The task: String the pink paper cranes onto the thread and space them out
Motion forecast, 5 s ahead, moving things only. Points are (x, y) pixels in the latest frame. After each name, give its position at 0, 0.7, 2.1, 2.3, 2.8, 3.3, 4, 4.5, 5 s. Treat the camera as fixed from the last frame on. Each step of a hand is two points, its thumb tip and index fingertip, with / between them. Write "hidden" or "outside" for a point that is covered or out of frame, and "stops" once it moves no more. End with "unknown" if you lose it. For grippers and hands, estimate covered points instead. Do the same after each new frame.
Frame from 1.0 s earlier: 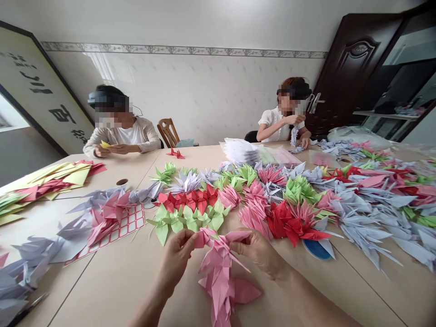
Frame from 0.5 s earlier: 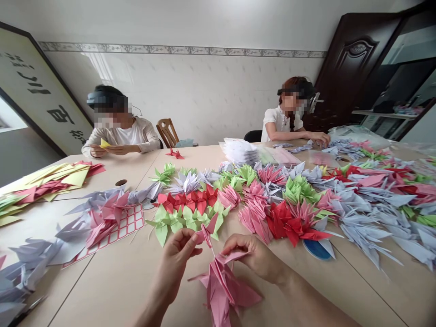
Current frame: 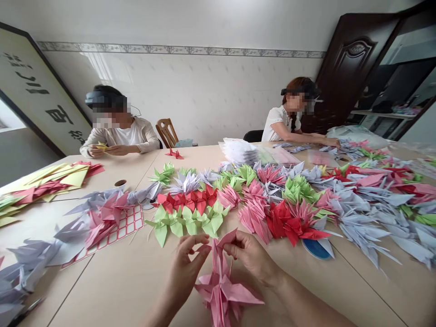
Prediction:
string of pink paper cranes: (221, 283) (219, 284) (220, 282) (220, 278) (218, 278) (219, 275) (224, 279) (225, 280) (226, 284)
left hand: (210, 245)/(211, 244) (218, 251)/(216, 244) (220, 251)/(217, 245) (213, 243)/(208, 238) (198, 241)/(193, 235) (204, 235)/(202, 234) (219, 248)/(216, 242) (223, 249)/(220, 260) (225, 257)/(219, 263)
right hand: (221, 244)/(220, 246) (222, 239)/(220, 242) (220, 241)/(220, 251) (222, 240)/(223, 239) (224, 259)/(221, 238) (223, 244)/(218, 244) (223, 240)/(227, 248) (221, 243)/(226, 252) (218, 252)/(220, 259)

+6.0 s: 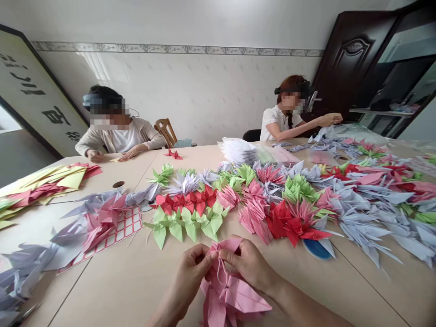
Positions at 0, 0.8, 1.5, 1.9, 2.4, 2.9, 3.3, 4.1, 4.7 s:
string of pink paper cranes: (226, 287) (226, 286) (226, 286) (220, 280) (220, 282) (221, 265) (224, 250) (226, 262) (223, 270)
left hand: (221, 249)/(215, 266) (220, 249)/(216, 265) (218, 247)/(213, 264) (201, 234)/(201, 247) (206, 236)/(203, 246) (206, 240)/(202, 249) (195, 241)/(191, 248) (200, 248)/(201, 247) (188, 251)/(186, 259)
right hand: (218, 250)/(220, 262) (222, 240)/(222, 251) (224, 238)/(225, 250) (226, 249)/(222, 244) (223, 258)/(218, 255) (223, 245)/(219, 239) (234, 227)/(233, 226) (227, 258)/(225, 251) (226, 253)/(228, 255)

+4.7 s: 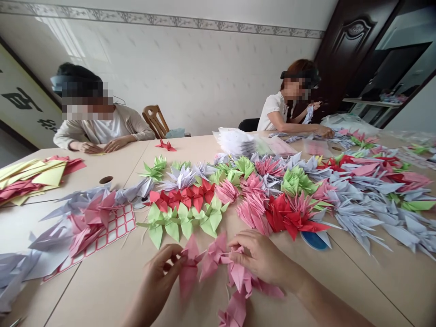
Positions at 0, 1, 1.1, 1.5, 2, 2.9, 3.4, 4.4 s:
string of pink paper cranes: (226, 271) (209, 283) (209, 284) (206, 288) (207, 285) (202, 291) (193, 290) (197, 280)
left hand: (188, 254)/(186, 262) (162, 283)/(166, 262) (168, 274)/(173, 256) (156, 274)/(160, 272) (185, 283)/(193, 286) (175, 299)/(186, 287) (214, 325)/outside (249, 295)/(249, 316)
right hand: (229, 254)/(230, 255) (227, 292)/(220, 270) (228, 296)/(220, 274) (231, 272)/(228, 278) (233, 274)/(233, 277) (245, 318)/(234, 308) (256, 323)/outside (262, 267)/(247, 243)

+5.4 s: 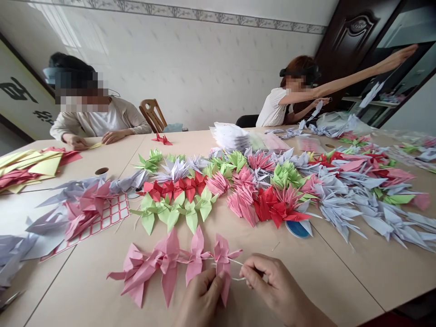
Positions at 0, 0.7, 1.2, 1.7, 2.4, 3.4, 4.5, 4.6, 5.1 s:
string of pink paper cranes: (178, 262) (179, 263) (179, 262) (179, 261) (177, 261) (172, 257) (169, 257) (169, 258) (159, 259)
left hand: (227, 270)/(220, 298) (223, 281)/(222, 294) (102, 275)/(94, 258) (117, 268)/(115, 270) (129, 277)/(137, 276) (158, 258)/(165, 256) (176, 248)/(180, 255) (169, 251)/(174, 256) (215, 254)/(224, 242)
right hand: (242, 266)/(248, 286) (243, 242)/(250, 254) (239, 236)/(247, 245) (243, 228)/(246, 238) (242, 229)/(247, 240) (239, 235)/(246, 243) (237, 235)/(245, 245) (237, 235)/(245, 245) (235, 242)/(241, 250)

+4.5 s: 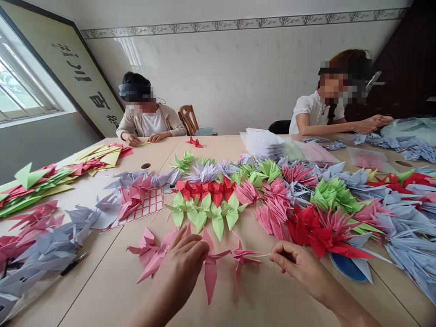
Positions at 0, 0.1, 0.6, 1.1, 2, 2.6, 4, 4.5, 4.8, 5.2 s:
string of pink paper cranes: (198, 257) (197, 257) (189, 256) (187, 259) (187, 262) (192, 262) (193, 265) (195, 265) (194, 264) (198, 264)
left hand: (203, 249)/(207, 257) (196, 250)/(200, 256) (242, 267)/(253, 257) (226, 259)/(230, 272) (216, 264)/(220, 273) (224, 269)/(232, 281) (229, 276)/(236, 287) (183, 257)/(188, 242) (136, 247)/(133, 232) (139, 244)/(144, 234)
right hand: (267, 253)/(275, 265) (267, 253)/(275, 265) (264, 259)/(271, 270) (266, 261)/(271, 272) (267, 271)/(274, 280) (267, 253)/(267, 261) (264, 255)/(267, 264) (254, 287)/(247, 268) (252, 274)/(252, 281) (245, 284)/(241, 264)

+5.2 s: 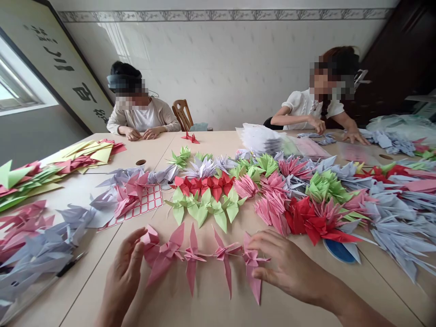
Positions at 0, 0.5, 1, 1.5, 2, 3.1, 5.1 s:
string of pink paper cranes: (203, 256) (194, 257) (192, 259) (194, 260) (195, 259) (198, 262) (231, 206)
left hand: (142, 241)/(145, 231) (145, 241)/(146, 231) (146, 241)/(147, 231) (146, 242)/(148, 231) (146, 243)/(151, 233) (164, 252)/(168, 254) unknown
right hand: (250, 272)/(245, 254) (225, 241)/(222, 248) (214, 264)/(208, 257) (219, 273)/(222, 267) (190, 278)/(192, 263) (211, 267)/(209, 263) (235, 210)/(247, 225)

